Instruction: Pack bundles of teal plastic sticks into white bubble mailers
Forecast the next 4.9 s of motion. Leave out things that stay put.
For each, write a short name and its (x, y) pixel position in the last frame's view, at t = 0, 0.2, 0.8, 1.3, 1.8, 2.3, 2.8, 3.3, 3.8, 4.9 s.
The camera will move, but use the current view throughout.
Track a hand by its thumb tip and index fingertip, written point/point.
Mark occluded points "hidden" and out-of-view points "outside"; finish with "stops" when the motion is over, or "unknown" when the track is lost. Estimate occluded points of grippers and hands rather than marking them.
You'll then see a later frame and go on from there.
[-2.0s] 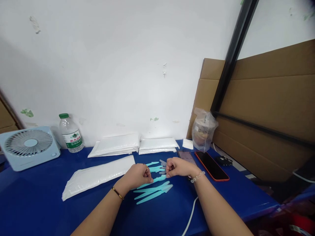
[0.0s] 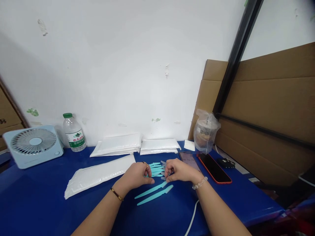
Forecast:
teal plastic stick: (156, 195) (156, 195) (159, 191) (155, 170) (152, 164) (154, 165) (151, 163) (153, 185) (148, 191) (148, 191)
teal plastic stick: (152, 190) (155, 185) (149, 181) (149, 181) (149, 181) (149, 181) (149, 181) (149, 181) (153, 180) (149, 183)
left hand: (154, 183)/(150, 177) (154, 187)/(150, 186) (158, 200)/(155, 193) (153, 170)/(150, 176) (148, 165)/(146, 168) (151, 166)/(150, 169) (148, 164)/(146, 168) (148, 183)/(148, 183) (147, 181)/(147, 181) (145, 173)/(145, 175)
right hand: (166, 183)/(167, 178) (166, 187)/(168, 182) (171, 191)/(170, 187) (164, 169)/(161, 166) (168, 159)/(166, 162) (164, 161)/(163, 163) (167, 161)/(165, 158) (167, 180)/(166, 177) (173, 178)/(171, 180) (169, 175)/(168, 176)

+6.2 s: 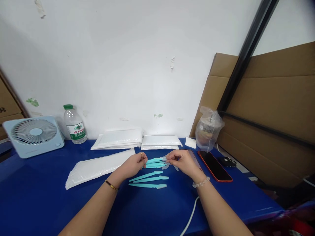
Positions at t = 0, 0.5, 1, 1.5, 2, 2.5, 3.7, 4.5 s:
teal plastic stick: (147, 176) (147, 176) (147, 176) (155, 173) (152, 175) stops
teal plastic stick: (153, 160) (154, 163) (154, 180) stops
left hand: (147, 161)/(146, 164) (150, 161)/(148, 166) (150, 174)/(149, 175) (150, 172)/(150, 174) (151, 171)/(151, 170) (149, 163)/(148, 166) (150, 169)/(148, 172) (153, 170)/(150, 172)
right hand: (167, 161)/(168, 162) (164, 163)/(164, 165) (175, 168)/(175, 167) (168, 169)/(165, 171) (166, 166)/(165, 167) (169, 168)/(169, 168) (172, 170)/(171, 170) (169, 169)/(168, 171)

